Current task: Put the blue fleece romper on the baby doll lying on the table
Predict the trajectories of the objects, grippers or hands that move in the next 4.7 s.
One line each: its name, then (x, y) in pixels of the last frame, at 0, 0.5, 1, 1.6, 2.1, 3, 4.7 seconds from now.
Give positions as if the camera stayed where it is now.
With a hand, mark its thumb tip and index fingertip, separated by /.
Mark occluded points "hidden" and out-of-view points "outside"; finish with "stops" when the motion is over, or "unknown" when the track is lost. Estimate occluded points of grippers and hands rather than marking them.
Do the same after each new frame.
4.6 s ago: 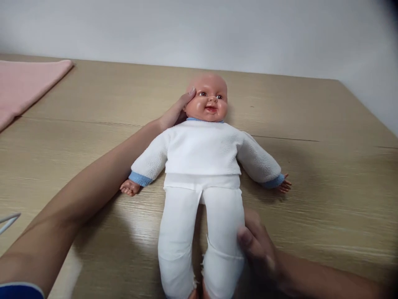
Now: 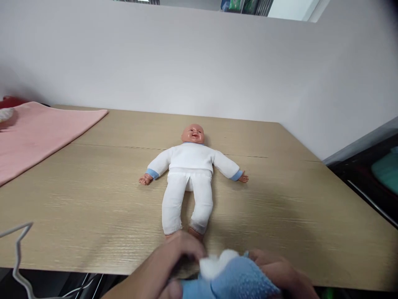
blue fleece romper: (230, 278) (239, 211) (221, 146) (202, 134) (207, 134) (204, 151) (204, 166)

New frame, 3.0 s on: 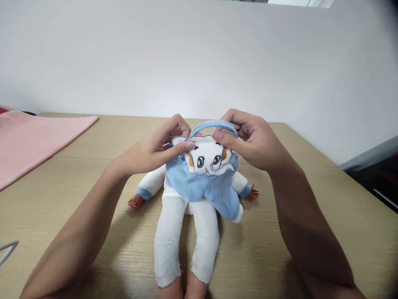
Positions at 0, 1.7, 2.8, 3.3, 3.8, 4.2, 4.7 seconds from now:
blue fleece romper: (204, 174) (205, 193) (203, 162) (202, 155) (204, 157) (211, 156) (199, 180)
left hand: (194, 147)/(186, 143) (198, 158)/(204, 160) (191, 126)/(203, 138) (187, 122)/(196, 136) (188, 140)/(171, 155) (201, 147)/(183, 160) (191, 164)/(177, 178)
right hand: (210, 134)/(220, 141) (210, 196)/(190, 162) (207, 120)/(187, 135) (216, 118)/(202, 127) (209, 157)/(203, 144) (209, 139)/(209, 139) (194, 168)/(201, 171)

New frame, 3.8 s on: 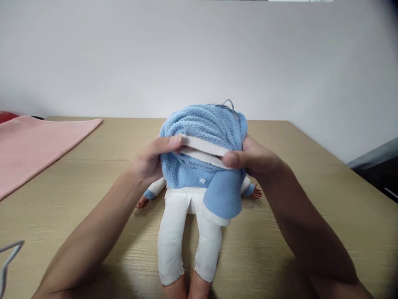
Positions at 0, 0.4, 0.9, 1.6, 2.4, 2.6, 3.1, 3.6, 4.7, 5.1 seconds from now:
blue fleece romper: (204, 156) (212, 155) (200, 179) (195, 252) outside outside (204, 298) (201, 274) (200, 271) (207, 267)
left hand: (188, 140)/(172, 155) (202, 146)/(184, 159) (193, 164)/(179, 177) (173, 232)/(172, 218) (168, 289)/(166, 260) (171, 282)/(168, 261) (168, 278)/(167, 253) (166, 263)/(168, 245) (158, 249)/(155, 234) (186, 273)/(185, 213)
right hand: (209, 155)/(204, 143) (209, 139)/(210, 138) (196, 168)/(203, 170) (178, 221)/(170, 210) (182, 283)/(181, 284) (186, 276)/(189, 264) (189, 268)/(185, 235) (195, 263)/(192, 257) (217, 267)/(224, 256) (230, 236)/(227, 246)

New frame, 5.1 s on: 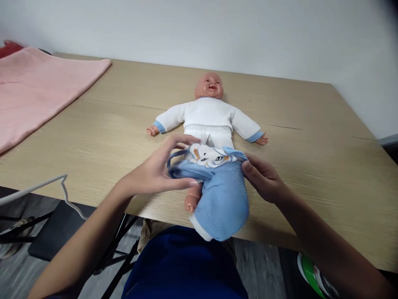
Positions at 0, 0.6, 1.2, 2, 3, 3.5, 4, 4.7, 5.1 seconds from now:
blue fleece romper: (215, 183) (229, 188) (225, 176) (228, 169) (230, 182) (230, 185) (234, 189) (235, 178) (235, 175)
left hand: (197, 183)/(200, 144) (230, 178)/(227, 172) (224, 179)/(223, 176) (216, 187)/(225, 178) (226, 172)/(233, 162) (221, 174)/(244, 153) (233, 187)/(246, 152) (229, 183)/(243, 155) (229, 182)/(243, 155)
right hand: (239, 164)/(233, 176) (248, 197)/(257, 196) (248, 183)/(234, 182) (242, 194)/(227, 179) (240, 188)/(233, 171) (243, 199)/(243, 193) (243, 206)/(251, 205) (253, 184)/(257, 184) (253, 177)/(258, 175)

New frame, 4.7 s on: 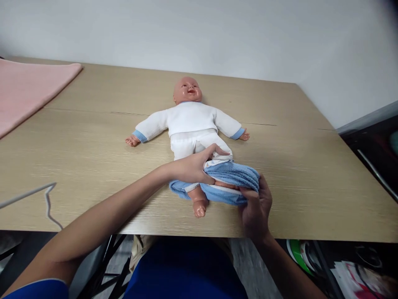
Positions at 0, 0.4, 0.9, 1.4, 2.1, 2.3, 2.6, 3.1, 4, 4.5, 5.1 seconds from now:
baby doll in white clothes: (193, 130) (193, 130) (193, 130) (193, 130) (192, 129) (192, 130) (192, 130) (192, 130) (194, 123) (193, 119) (196, 133)
blue fleece romper: (221, 179) (221, 176) (217, 174) (215, 174) (212, 169) (213, 170) (202, 170) (202, 161) (199, 150) (198, 146) (198, 158)
left hand: (215, 184)/(227, 155) (215, 184)/(226, 155) (214, 178)/(224, 152) (210, 179)/(228, 154) (215, 184)/(224, 165) (211, 185)/(218, 155) (183, 179)/(176, 169) (174, 153)/(172, 159) (172, 154)/(175, 141) (172, 140)/(167, 142) (170, 141)/(166, 143)
right hand: (238, 182)/(242, 182) (237, 176)/(241, 173) (230, 182)/(235, 176) (223, 189)/(232, 176) (226, 176)/(221, 164) (235, 179)/(227, 168) (222, 155)/(224, 154) (216, 138)/(217, 139) (220, 147)/(217, 136) unknown

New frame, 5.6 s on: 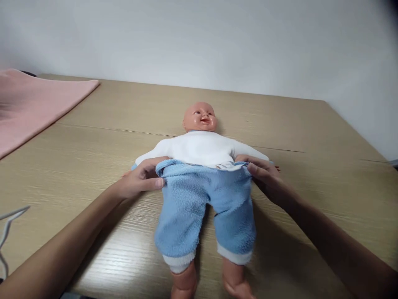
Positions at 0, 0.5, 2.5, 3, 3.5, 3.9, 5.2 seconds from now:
baby doll in white clothes: (204, 164) (204, 164) (204, 150) (203, 150) (202, 158) stops
blue fleece romper: (207, 199) (206, 185) (212, 178) (209, 180) (211, 191) (205, 188) (198, 184)
left hand: (167, 184)/(174, 179) (177, 148)/(166, 149) (175, 152)/(179, 163) (170, 152)/(179, 170) (168, 169)/(170, 175) (164, 157)/(159, 162) (162, 147)/(161, 151)
right hand: (242, 166)/(240, 175) (225, 148)/(227, 144) unknown

